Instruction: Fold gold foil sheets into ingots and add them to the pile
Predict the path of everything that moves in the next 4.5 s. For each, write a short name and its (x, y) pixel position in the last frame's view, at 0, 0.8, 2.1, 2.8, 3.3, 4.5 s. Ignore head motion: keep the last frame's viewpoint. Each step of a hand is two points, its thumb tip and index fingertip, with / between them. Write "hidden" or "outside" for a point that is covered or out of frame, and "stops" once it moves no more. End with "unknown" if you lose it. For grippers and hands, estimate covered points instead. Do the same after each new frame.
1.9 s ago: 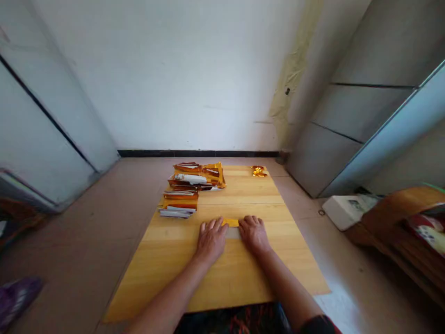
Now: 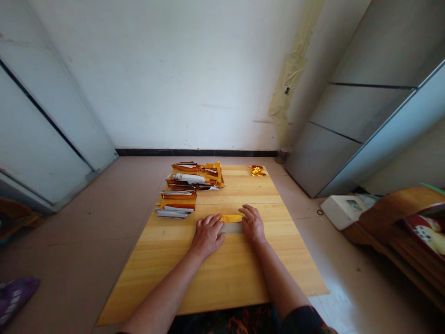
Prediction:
left hand: (222, 233)/(225, 225) (220, 234)/(225, 222) (219, 230)/(223, 226) (218, 231)/(224, 222) (214, 230)/(222, 227) (222, 235)/(229, 225)
right hand: (245, 217)/(238, 211) (241, 236)/(238, 224) (238, 234)/(238, 224) (234, 224)/(231, 222) (224, 232)/(223, 229) (233, 229)/(231, 230)

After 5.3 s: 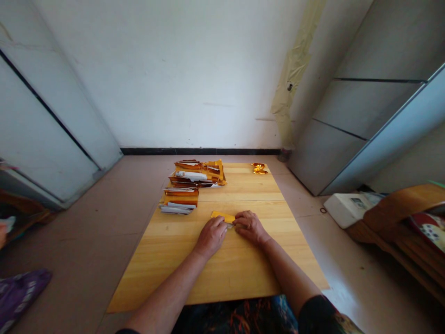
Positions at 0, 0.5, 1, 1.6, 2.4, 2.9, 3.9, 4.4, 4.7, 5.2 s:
left hand: (224, 228)/(228, 229) (225, 230)/(228, 231) (225, 226)/(226, 231) (223, 225)/(225, 229) (224, 225)/(225, 227) (223, 227)/(226, 227) (225, 226)/(228, 229) (224, 227)/(226, 228) (221, 234)/(226, 230) (218, 236)/(227, 235)
right hand: (236, 228)/(232, 223) (233, 225)/(232, 225) (233, 227)/(232, 227) (233, 225)/(233, 227) (233, 224)/(231, 225) (233, 224)/(232, 226) (236, 224)/(232, 223) (234, 228)/(229, 227) stops

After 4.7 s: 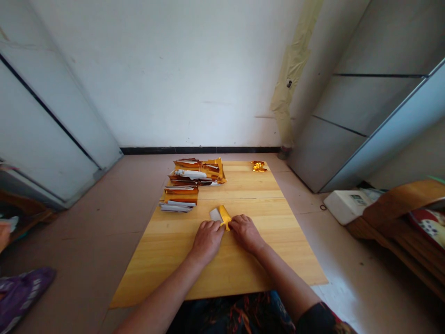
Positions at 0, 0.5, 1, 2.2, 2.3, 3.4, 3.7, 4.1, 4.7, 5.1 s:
right hand: (231, 228)/(228, 229) (232, 229)/(227, 227) (232, 232)/(230, 230) (228, 235)/(226, 232) (228, 233)/(226, 232) (227, 220)/(228, 226) stops

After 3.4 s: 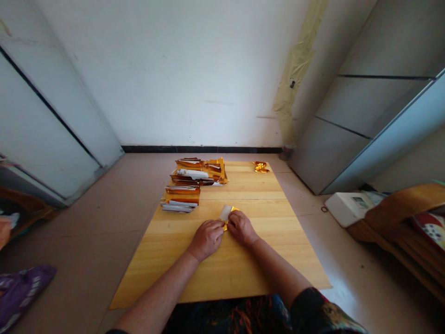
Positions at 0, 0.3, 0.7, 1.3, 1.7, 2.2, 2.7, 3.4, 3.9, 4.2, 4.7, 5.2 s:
left hand: (220, 232)/(224, 235) (221, 231)/(224, 234) (219, 231)/(227, 229) (219, 231)/(229, 225) (218, 231)/(228, 226) (216, 231)/(226, 231) (216, 231)/(225, 233) (214, 237)/(227, 229) (214, 236)/(228, 231) stops
right hand: (229, 221)/(230, 226) (230, 221)/(230, 226) (229, 221)/(230, 226) (229, 222)/(230, 227) (228, 222)/(229, 227) (228, 222)/(229, 227) (229, 222)/(229, 226) (229, 221)/(230, 226) (230, 222)/(230, 226) (231, 221)/(230, 224) (230, 225)/(229, 222) (238, 221)/(232, 218)

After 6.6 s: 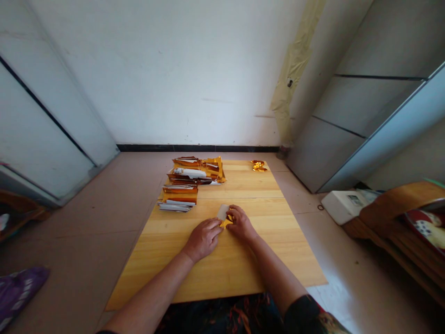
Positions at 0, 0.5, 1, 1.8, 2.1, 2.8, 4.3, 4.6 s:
left hand: (215, 233)/(225, 231) (222, 228)/(222, 232) (218, 223)/(222, 223) (220, 223)/(222, 221) (221, 227)/(222, 221) (222, 227)/(224, 222) (224, 222)/(223, 223) (225, 222)/(223, 223)
right hand: (232, 224)/(226, 216) (234, 220)/(226, 217) (228, 228)/(225, 229) (230, 228)/(228, 229) (228, 227)/(228, 230) (227, 224)/(229, 227) (232, 220)/(232, 223) (233, 219)/(233, 223)

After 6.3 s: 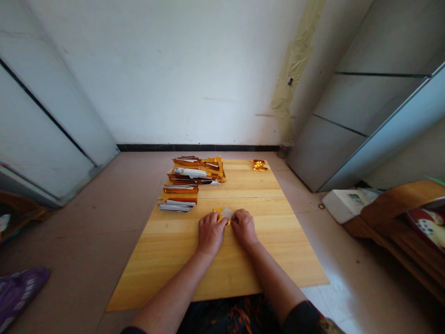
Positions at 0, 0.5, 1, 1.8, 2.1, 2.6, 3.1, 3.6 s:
right hand: (235, 220)/(232, 222) (236, 220)/(232, 217) (237, 222)/(232, 216) (234, 224)/(226, 219) (231, 225)/(225, 222) (233, 229)/(227, 221) (227, 227)/(224, 225) (226, 229)/(224, 223)

